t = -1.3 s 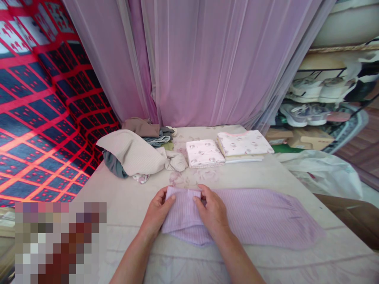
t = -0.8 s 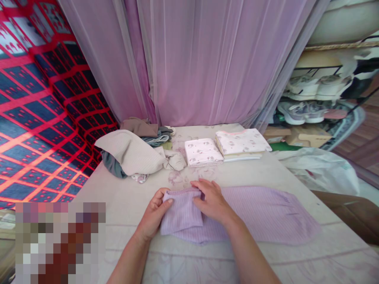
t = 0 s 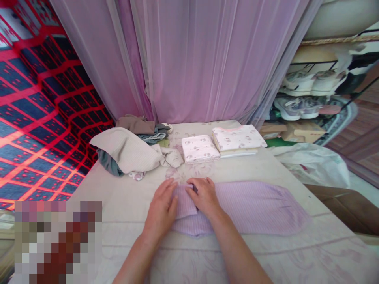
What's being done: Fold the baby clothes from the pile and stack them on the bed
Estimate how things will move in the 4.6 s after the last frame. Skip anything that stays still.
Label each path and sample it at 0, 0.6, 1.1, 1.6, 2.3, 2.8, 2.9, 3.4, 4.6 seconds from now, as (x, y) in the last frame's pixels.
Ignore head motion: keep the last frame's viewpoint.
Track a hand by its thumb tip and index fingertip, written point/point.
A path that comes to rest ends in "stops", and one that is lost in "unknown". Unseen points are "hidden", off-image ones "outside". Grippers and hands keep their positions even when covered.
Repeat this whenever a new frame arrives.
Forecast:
lilac ribbed baby pants: (234, 207) (221, 207) (228, 201) (223, 216) (207, 210) (209, 211) (209, 211) (209, 212) (210, 215)
left hand: (175, 197)/(176, 184) (190, 207)/(189, 190) (231, 218)/(225, 194) (225, 191)/(229, 194) (212, 196)/(205, 184) (208, 198)/(204, 181) (208, 198)/(202, 180) (222, 198)/(214, 203) (216, 195)/(218, 195)
right hand: (188, 188)/(186, 184) (230, 180)/(225, 173) (275, 193)/(280, 201) (236, 198)/(235, 185) (227, 199)/(222, 184) (221, 203)/(220, 188) (221, 202)/(219, 188) (234, 181)/(226, 180) (234, 181)/(232, 184)

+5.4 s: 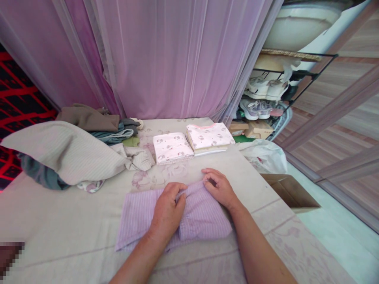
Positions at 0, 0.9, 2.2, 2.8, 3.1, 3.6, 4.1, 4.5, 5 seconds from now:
lilac ribbed baby pants: (182, 221) (183, 221) (184, 221) (180, 224) (180, 222) (173, 212) (167, 219) (180, 222) (200, 224)
left hand: (182, 195)/(187, 190) (185, 199)/(189, 188) (181, 197)/(188, 191) (185, 202)/(186, 188) (182, 196)/(185, 186) (128, 214)/(122, 211) (139, 215)/(131, 214) (168, 200)/(160, 202) (201, 196)/(198, 200)
right hand: (206, 182)/(204, 183) (207, 180)/(205, 182) (206, 180)/(204, 179) (193, 194)/(188, 184) (188, 205)/(186, 189) (209, 199)/(204, 188) (170, 236)/(164, 218) (191, 196)/(180, 187) (210, 177)/(187, 188)

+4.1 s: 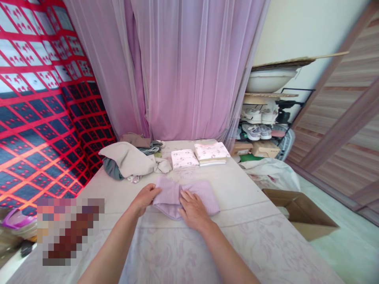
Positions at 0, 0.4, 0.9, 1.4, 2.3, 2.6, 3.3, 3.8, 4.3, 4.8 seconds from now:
lilac ribbed baby pants: (179, 197) (187, 196) (198, 200) (204, 196) (183, 199) (186, 192) (189, 188) (186, 191) (187, 194) (189, 216)
left hand: (164, 188)/(159, 191) (180, 181)/(176, 182) (199, 183)/(198, 185) (197, 197)/(196, 186) (164, 191)/(173, 178) (191, 215)/(194, 198) (197, 191)/(193, 190) (196, 209)/(196, 193) (185, 188)/(184, 181) (178, 197)/(178, 195)
right hand: (181, 208)/(178, 199) (194, 182)/(188, 178) (205, 172)/(191, 179) (210, 187)/(209, 184) (190, 204)/(202, 192) (199, 198)/(206, 192) (198, 201)/(201, 189) (201, 202)/(201, 189) (203, 201)/(209, 182) (197, 198)/(195, 194)

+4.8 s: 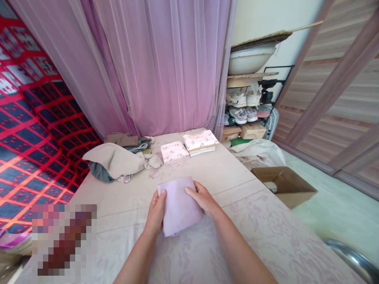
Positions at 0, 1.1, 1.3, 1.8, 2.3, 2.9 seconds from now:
lilac ribbed baby pants: (180, 206) (176, 190) (179, 190) (179, 198) (186, 199) (188, 197)
left hand: (167, 190)/(168, 188) (171, 182)/(168, 176) (176, 185)/(170, 175) (146, 199)/(145, 187) (187, 191)/(181, 191) (201, 182)/(195, 177)
right hand: (186, 188)/(185, 184) (175, 194)/(176, 173) (186, 187)/(178, 171) (213, 186)/(210, 176) (212, 185)/(210, 184) (225, 182)/(222, 181)

